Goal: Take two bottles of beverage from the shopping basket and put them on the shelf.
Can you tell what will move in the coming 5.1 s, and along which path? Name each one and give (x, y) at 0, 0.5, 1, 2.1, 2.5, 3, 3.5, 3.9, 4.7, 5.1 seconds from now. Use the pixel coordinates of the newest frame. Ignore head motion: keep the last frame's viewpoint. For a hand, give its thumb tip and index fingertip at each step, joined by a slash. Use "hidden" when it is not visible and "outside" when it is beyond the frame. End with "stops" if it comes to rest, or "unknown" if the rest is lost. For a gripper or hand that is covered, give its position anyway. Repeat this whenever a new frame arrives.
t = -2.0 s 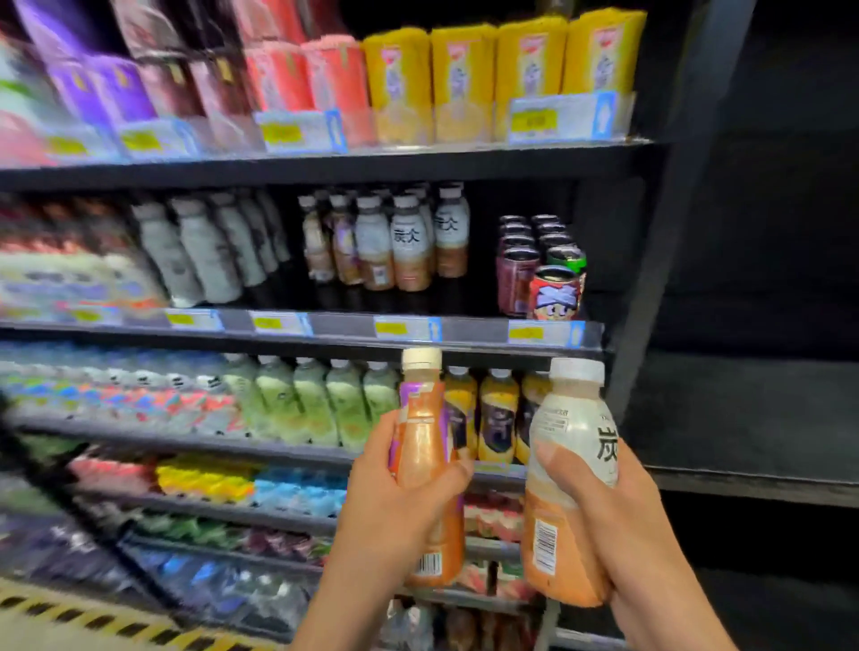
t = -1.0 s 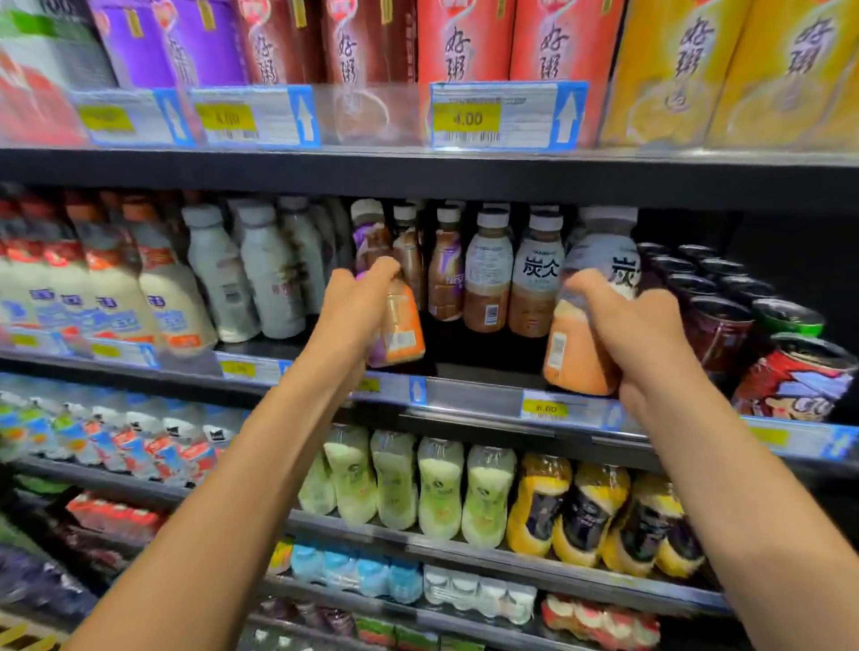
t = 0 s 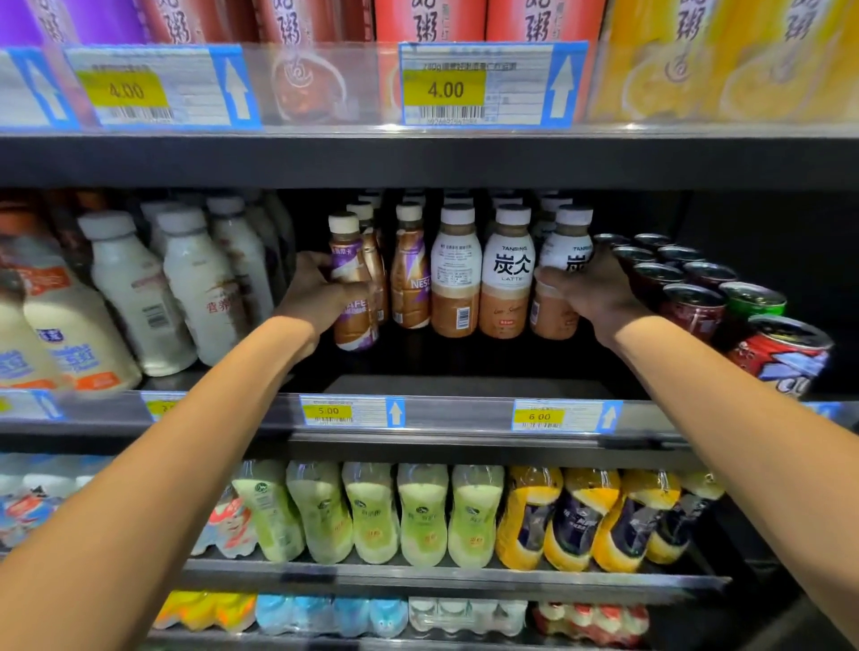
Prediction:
left hand: (379, 291)/(340, 266) (377, 287)/(339, 263) (378, 282)/(342, 266) outside outside outside outside outside outside outside
right hand: (533, 269)/(565, 256) (530, 267)/(559, 254) (524, 258)/(546, 254) outside outside outside outside outside outside outside

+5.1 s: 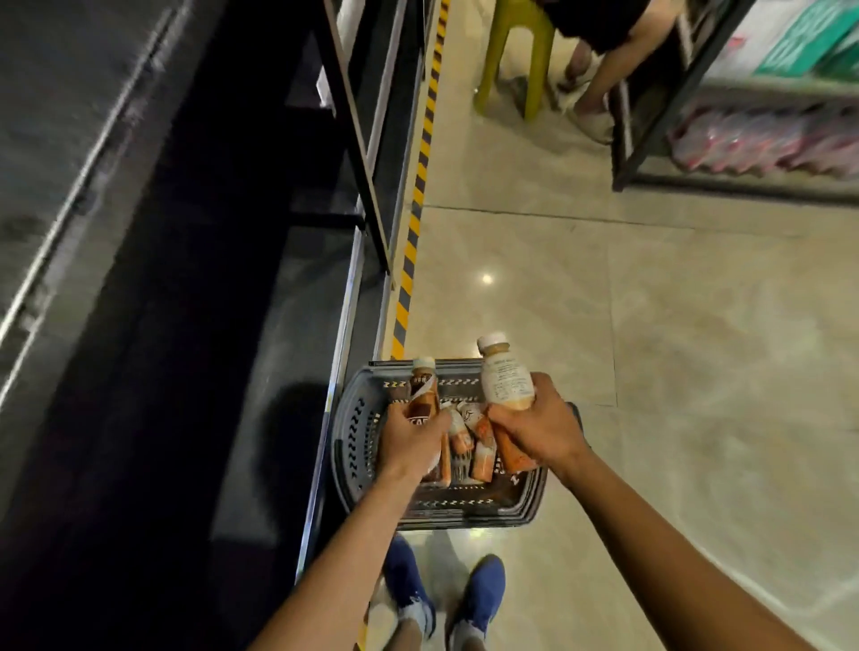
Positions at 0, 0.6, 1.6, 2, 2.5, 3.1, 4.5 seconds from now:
slim brown Nescafe bottle: (427, 423) (416, 543) hidden hidden hidden hidden hidden
white and brown Tanbing coffee bottle: (510, 403) (721, 508) hidden hidden hidden hidden hidden
left hand: (450, 410)/(431, 409) (512, 516)/(435, 465) unknown
right hand: (483, 408)/(510, 383) (626, 519)/(729, 400) unknown

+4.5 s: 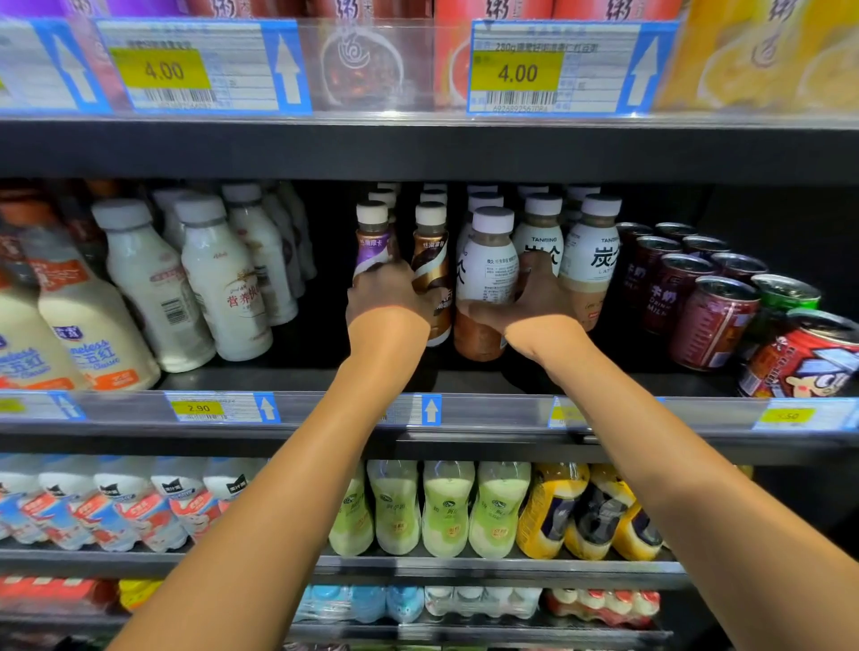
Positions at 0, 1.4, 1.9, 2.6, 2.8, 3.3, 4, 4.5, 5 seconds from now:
left hand: (442, 286)/(410, 282) outside outside outside outside outside outside outside outside
right hand: (458, 305)/(507, 266) outside outside outside outside outside outside outside outside

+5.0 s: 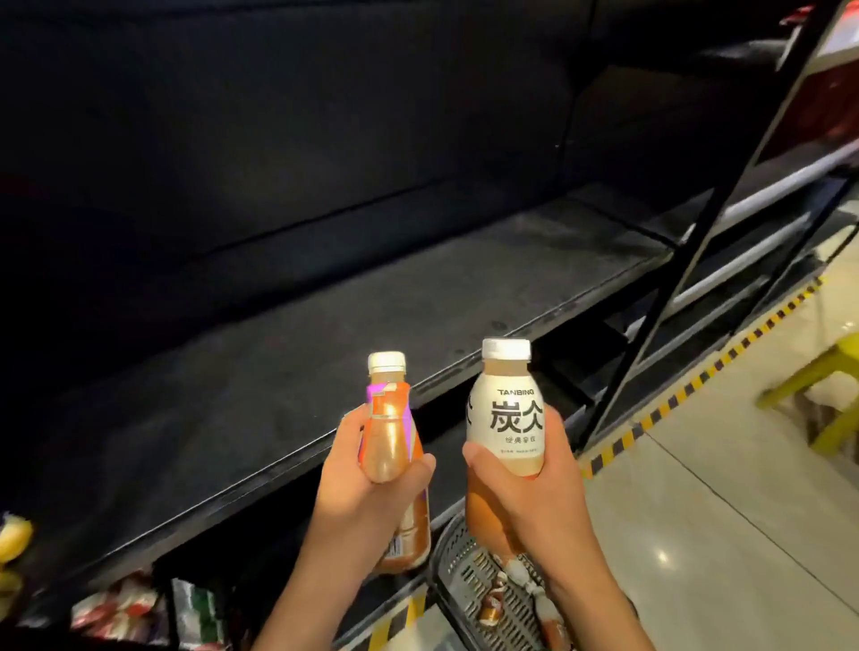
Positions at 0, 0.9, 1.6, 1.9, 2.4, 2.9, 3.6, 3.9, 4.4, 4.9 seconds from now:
white and brown Tanbing coffee bottle: (505, 450) hidden hidden hidden outside outside outside stops

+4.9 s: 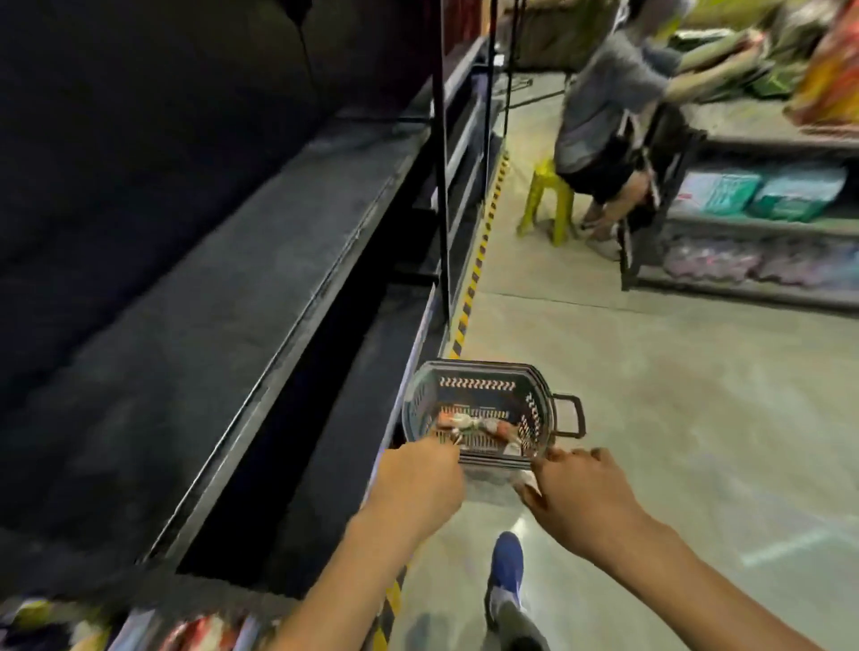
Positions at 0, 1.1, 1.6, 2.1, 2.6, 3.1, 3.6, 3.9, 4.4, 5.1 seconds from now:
slim brown Nescafe bottle: hidden (464, 425) (463, 443) (473, 374) (473, 232) (392, 203) (0, 531) hidden hidden hidden
white and brown Tanbing coffee bottle: (498, 428) (498, 428) (491, 430) (502, 375) (519, 236) (450, 176) (223, 321) hidden hidden hidden
left hand: (452, 459)/(446, 468) (470, 426)/(461, 428) (473, 451)/(459, 443) (482, 377)/(477, 370) (488, 234)/(478, 225) (410, 197)/(388, 186) (88, 426)/outside unknown
right hand: (514, 475)/(525, 461) (493, 416)/(498, 416) (484, 435)/(496, 426) (490, 375)/(498, 376) (504, 235)/(513, 234) (435, 183)/(436, 183) (203, 360)/(165, 344) unknown

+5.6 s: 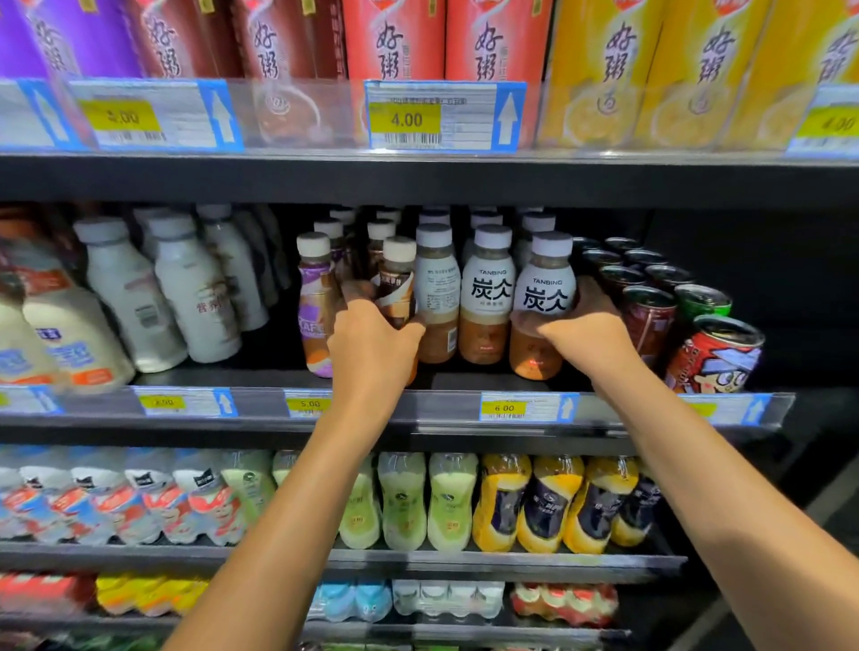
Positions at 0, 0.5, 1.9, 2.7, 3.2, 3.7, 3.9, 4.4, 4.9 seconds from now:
slim brown Nescafe bottle: (397, 306) (384, 301) (369, 289) hidden hidden hidden hidden hidden hidden
left hand: (420, 311)/(376, 318) (406, 307)/(362, 319) (435, 304)/(424, 326) outside outside outside outside outside outside
right hand: (512, 314)/(547, 290) (528, 317)/(562, 309) (546, 320)/(571, 350) outside outside outside outside outside outside

